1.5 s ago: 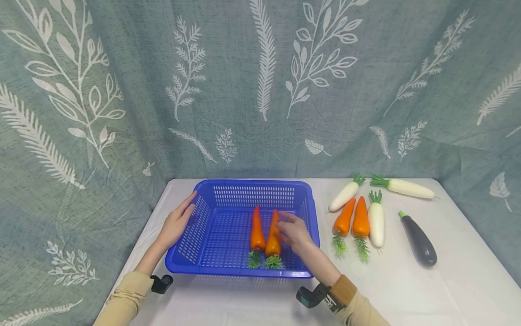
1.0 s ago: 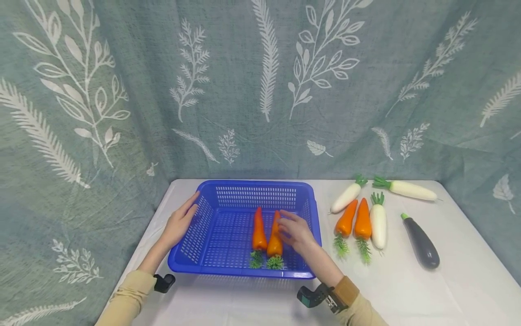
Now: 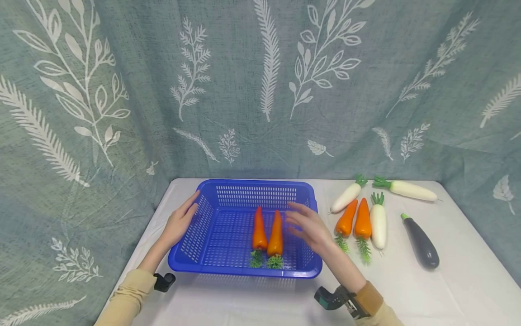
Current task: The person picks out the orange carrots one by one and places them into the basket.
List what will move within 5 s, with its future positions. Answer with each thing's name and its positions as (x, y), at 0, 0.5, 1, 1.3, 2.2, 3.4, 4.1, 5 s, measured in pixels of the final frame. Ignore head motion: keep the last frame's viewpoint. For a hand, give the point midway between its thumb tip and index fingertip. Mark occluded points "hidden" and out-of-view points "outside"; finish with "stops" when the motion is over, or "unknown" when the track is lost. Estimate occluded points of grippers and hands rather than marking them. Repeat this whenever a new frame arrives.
white radish: (379, 224) (379, 224) (379, 224) (379, 224) (379, 224) (380, 214) (389, 222) (389, 222)
right hand: (277, 207) (290, 201) (314, 195) (323, 194) (356, 195) (356, 212) (351, 217) (347, 220)

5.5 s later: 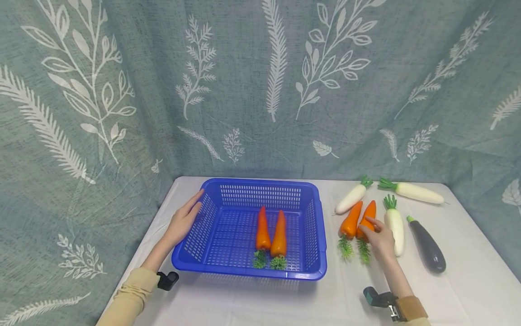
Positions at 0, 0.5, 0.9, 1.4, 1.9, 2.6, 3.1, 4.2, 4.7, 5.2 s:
orange carrot: (367, 224) (367, 224) (369, 222) (372, 217) (373, 210) (373, 207) (362, 206) (337, 202) (329, 202) (318, 203)
right hand: (351, 221) (351, 221) (353, 220) (357, 215) (359, 207) (359, 203) (349, 202) (327, 197) (319, 197) (308, 199)

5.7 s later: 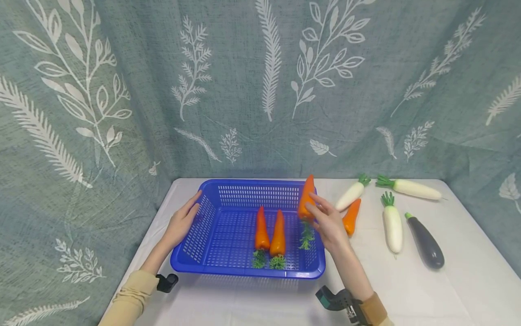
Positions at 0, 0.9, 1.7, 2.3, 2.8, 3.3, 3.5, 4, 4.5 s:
orange carrot: (307, 201) (288, 206) (286, 219) (286, 228) (281, 233) stops
right hand: (297, 198) (277, 203) (272, 217) (275, 224) (273, 230) (272, 234) (272, 233) (273, 229) (274, 225)

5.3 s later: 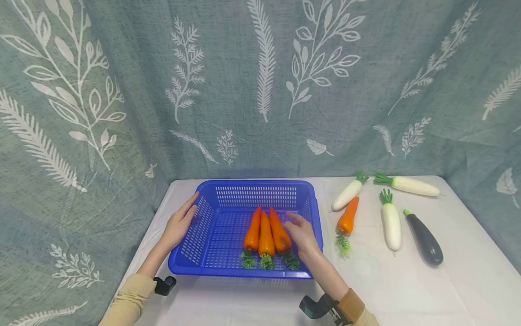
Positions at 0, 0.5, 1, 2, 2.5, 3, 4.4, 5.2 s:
right hand: (274, 217) (275, 211) (276, 210) (293, 206) (314, 195) (339, 186) (340, 204) (332, 208)

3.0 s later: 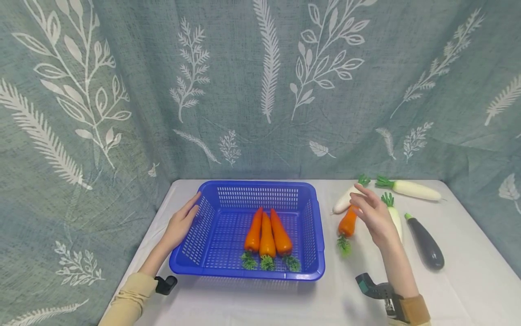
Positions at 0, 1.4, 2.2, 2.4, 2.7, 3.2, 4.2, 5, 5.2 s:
orange carrot: (348, 223) (348, 223) (349, 213) (349, 213) (349, 213) (349, 215) (349, 215) (355, 210) (355, 205)
right hand: (341, 188) (341, 206) (334, 210) (334, 211) (334, 212) (334, 212) (334, 212) (340, 205) (341, 200)

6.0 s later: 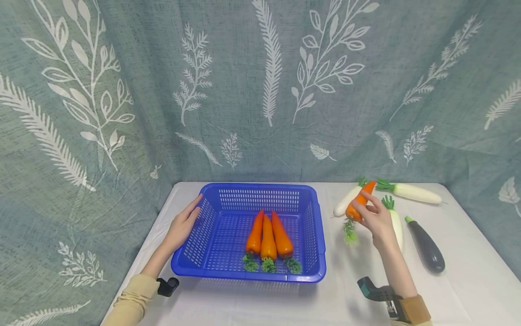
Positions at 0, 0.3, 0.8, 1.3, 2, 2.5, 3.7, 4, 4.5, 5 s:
orange carrot: (360, 202) (359, 202) (346, 205) (333, 206) (311, 205) (299, 205) (270, 213) (260, 215) (245, 220) (244, 227)
right hand: (345, 195) (345, 195) (333, 198) (322, 197) (301, 196) (289, 197) (258, 207) (247, 208) (232, 212) (228, 221)

